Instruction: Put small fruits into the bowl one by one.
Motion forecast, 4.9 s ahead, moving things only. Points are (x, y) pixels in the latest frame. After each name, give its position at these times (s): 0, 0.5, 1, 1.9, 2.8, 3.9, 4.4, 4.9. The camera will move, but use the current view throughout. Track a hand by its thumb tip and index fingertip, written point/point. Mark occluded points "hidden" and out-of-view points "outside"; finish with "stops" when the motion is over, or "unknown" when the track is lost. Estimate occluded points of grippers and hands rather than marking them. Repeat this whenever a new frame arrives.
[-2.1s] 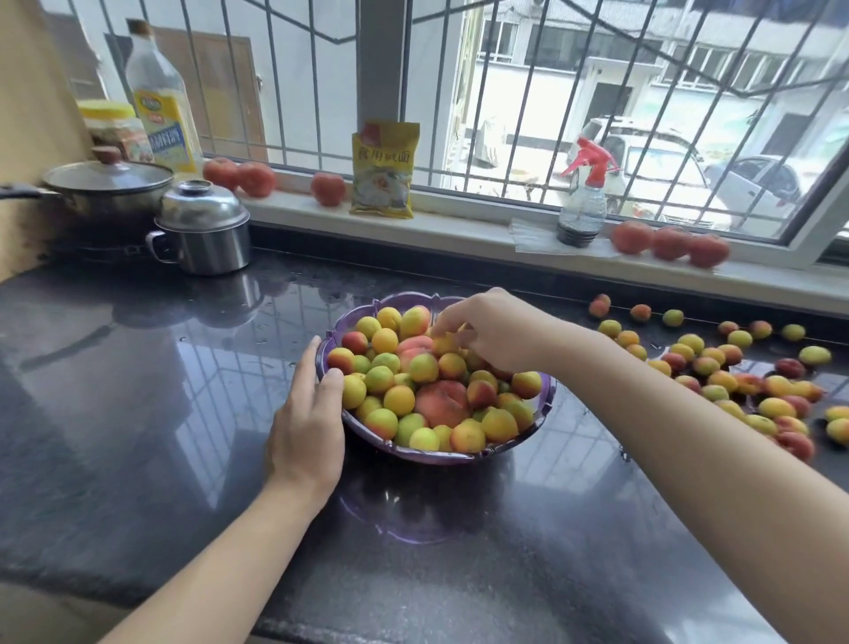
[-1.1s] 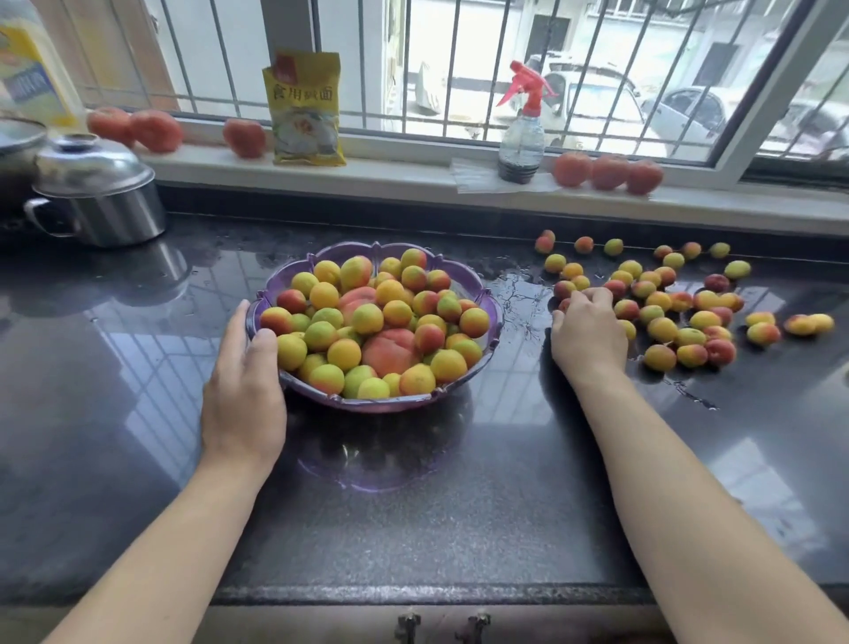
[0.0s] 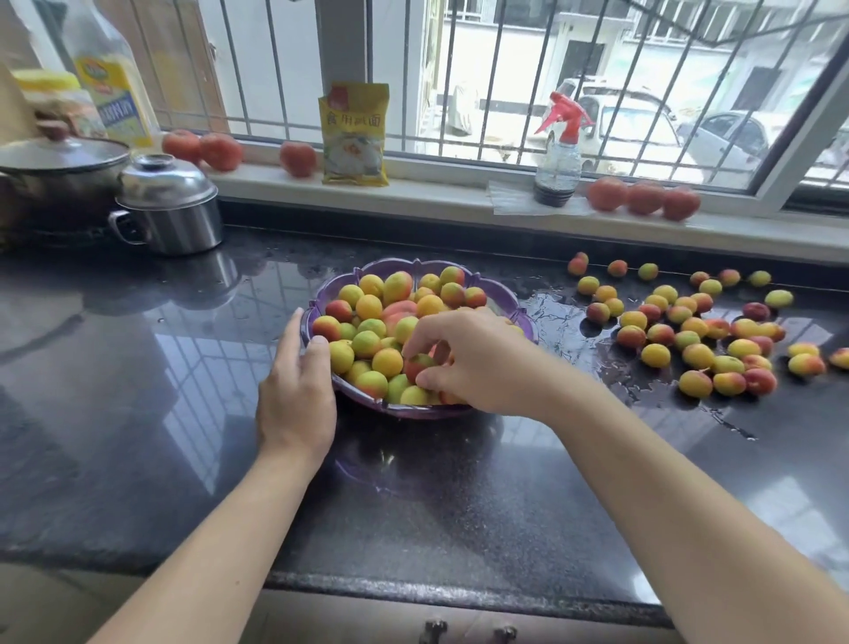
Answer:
small green fruit with pink blush: hidden hidden hidden (608, 316) (455, 351) (455, 359) stops
small yellow-red fruit: hidden hidden hidden hidden hidden hidden (597, 351) (510, 330)
right hand: (415, 372)/(402, 351) (445, 330)/(429, 323) (618, 351)/(622, 328) (601, 304)/(591, 290) (460, 362)/(438, 335) (633, 361)/(634, 340) (589, 354)/(588, 334) (514, 323)/(498, 308)

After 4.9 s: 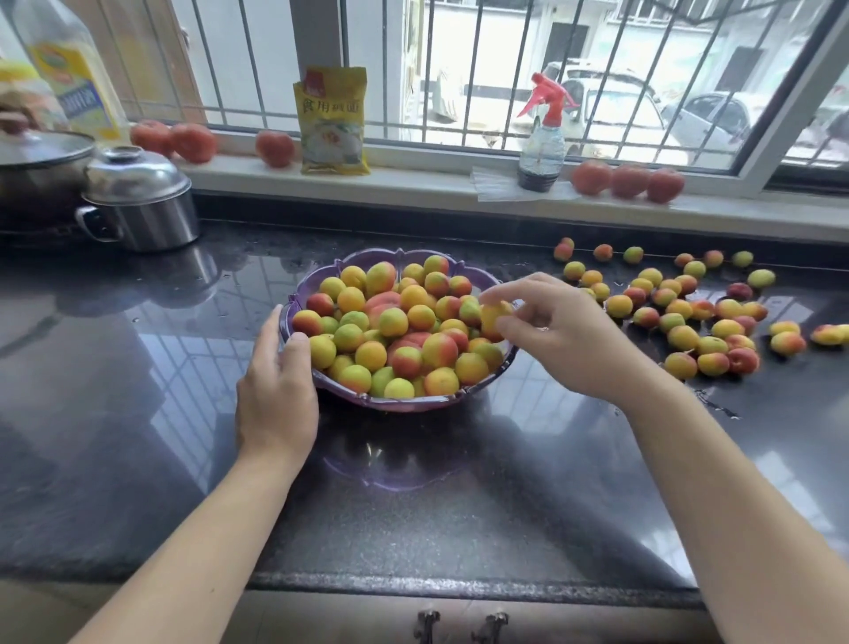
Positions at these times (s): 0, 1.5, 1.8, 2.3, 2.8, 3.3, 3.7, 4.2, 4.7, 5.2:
small yellow-red fruit: (495, 319) (476, 327) stops
small yellow fruit with pink blush: (679, 365) hidden hidden (518, 285) (450, 303) (448, 312) stops
small dark red fruit: (583, 298) (583, 298) (583, 298) (583, 298) (583, 298) (583, 298) (583, 298) (559, 285) (532, 270) (478, 280)
right hand: (499, 311)/(482, 296) (639, 378)/(657, 345) (658, 377)/(669, 351) (516, 284)/(511, 261) (445, 309)/(444, 306) (549, 278)/(534, 272) (580, 307)/(584, 292) (578, 299)/(588, 291) (529, 285)/(531, 259) (478, 280)/(468, 258)

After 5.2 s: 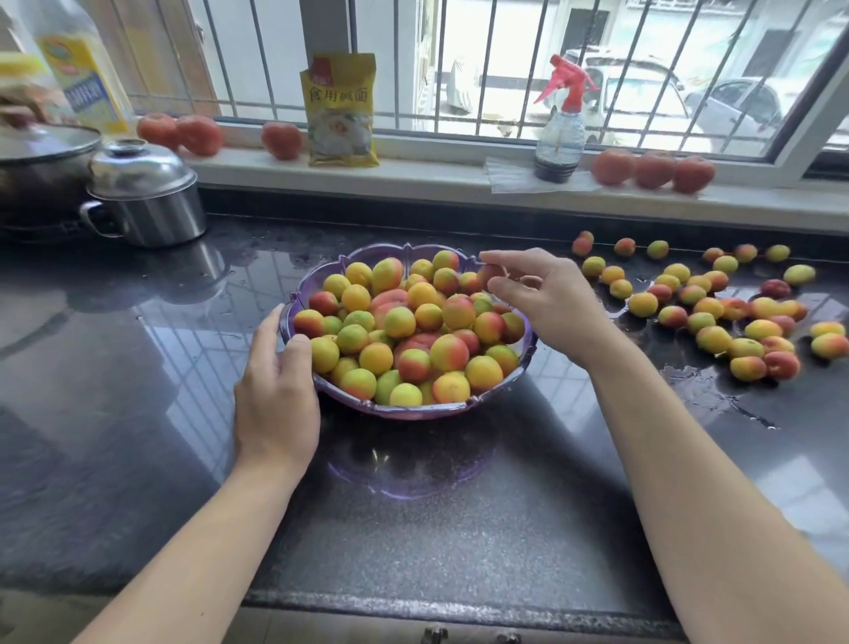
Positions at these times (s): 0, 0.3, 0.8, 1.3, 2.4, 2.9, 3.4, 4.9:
left hand: (291, 334)/(286, 299) (292, 335)/(284, 298) (291, 334)/(286, 300) (292, 334)/(288, 301) (291, 332)/(285, 297) (291, 337)/(285, 300) (292, 334)/(287, 301) (247, 335)/(292, 333)
right hand: (490, 277)/(479, 254) (486, 281)/(474, 257) (640, 303)/(629, 289) (628, 310)/(645, 288) (461, 262)/(462, 272) (468, 266)/(464, 278) (465, 259)/(463, 276) (555, 259)/(547, 233)

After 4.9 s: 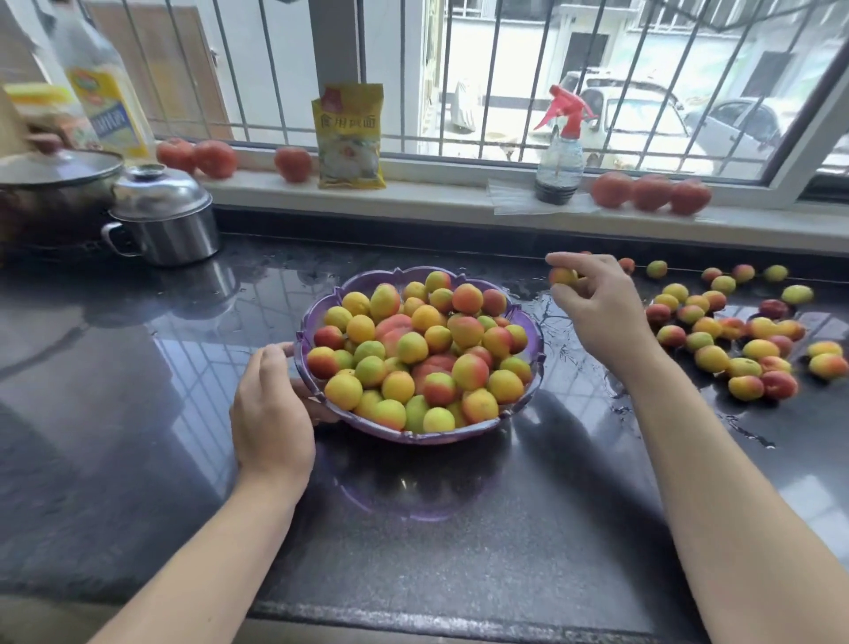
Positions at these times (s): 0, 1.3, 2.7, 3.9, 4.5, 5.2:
small yellow fruit: (562, 277) (431, 320) stops
small orange-yellow fruit: hidden hidden (451, 329) (460, 359) stops
left hand: (262, 353)/(303, 351) (290, 354)/(317, 343) (300, 355)/(333, 368) (302, 353)/(325, 343) (299, 354)/(331, 362) (303, 353)/(319, 327)
right hand: (556, 281)/(547, 256) (583, 306)/(571, 294) (451, 331)/(437, 290) (560, 280)/(538, 280) (583, 300)/(583, 271) (577, 276)/(561, 268)

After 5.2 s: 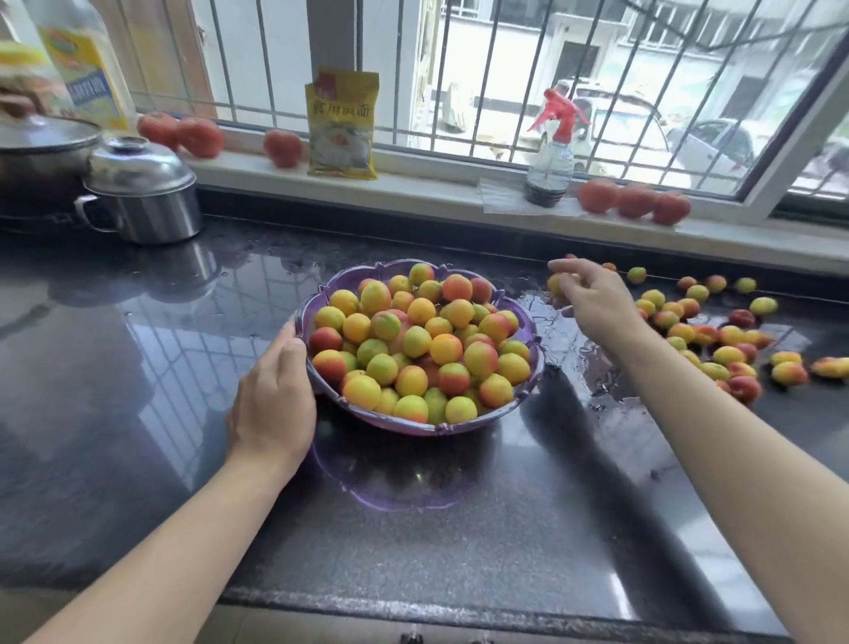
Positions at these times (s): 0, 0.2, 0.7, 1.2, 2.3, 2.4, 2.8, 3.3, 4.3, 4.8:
purple bowl: (419, 348) (420, 348) (425, 352) (423, 353) (506, 343) (505, 343) (505, 343) (512, 350) (510, 355) (507, 348)
small yellow-green blushed fruit: (557, 284) (526, 275) (419, 293) (395, 312) (493, 332) stops
small yellow-red fruit: hidden hidden hidden hidden (718, 392) (718, 392) (723, 391) (646, 284) (584, 313) (562, 324)
left hand: (288, 338)/(304, 314) (294, 345)/(320, 328) (289, 348)/(305, 352) (293, 349)/(303, 350) (416, 333)/(426, 362) (418, 335)/(427, 363) (401, 266)/(416, 264) (442, 293)/(486, 294) stops
right hand: (562, 276)/(547, 268) (539, 263)/(517, 257) (420, 300)/(397, 270) (405, 309)/(375, 299) (754, 410)/(746, 380) (737, 407)/(727, 376) (722, 395)/(733, 394) (649, 282)/(645, 258) (578, 306)/(566, 287) (758, 397)/(787, 372)

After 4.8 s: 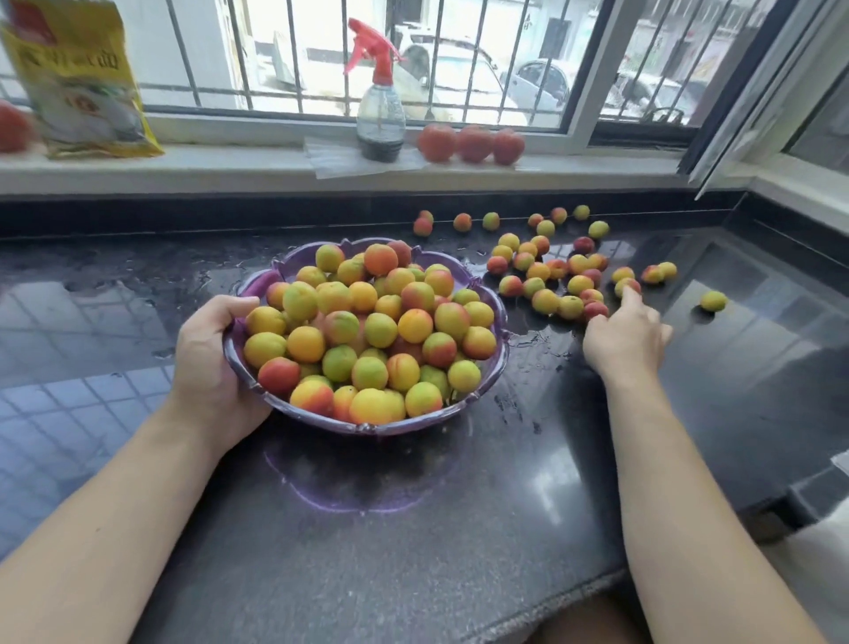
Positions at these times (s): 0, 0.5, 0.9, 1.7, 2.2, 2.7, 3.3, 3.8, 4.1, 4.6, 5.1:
purple bowl: (366, 337) (369, 338) (377, 340) (369, 339) (372, 338) (371, 339) (377, 339) (383, 338) (381, 338) (378, 338) (373, 337)
small red and yellow-green fruit: (596, 312) (567, 284) (473, 261) (368, 336) stops
small red-yellow fruit: (545, 301) (545, 301) (545, 301) (545, 301) (545, 301) (543, 300) (525, 251) (311, 354) (315, 360) stops
right hand: (609, 319)/(626, 289) (567, 288)/(568, 263) (483, 276)/(460, 229) (372, 348)/(349, 314) (581, 300)/(571, 280) (535, 304)/(548, 288) (517, 249)/(518, 231) (297, 351)/(282, 333) (296, 351)/(281, 331) (575, 309)/(556, 297) (559, 307)/(572, 295)

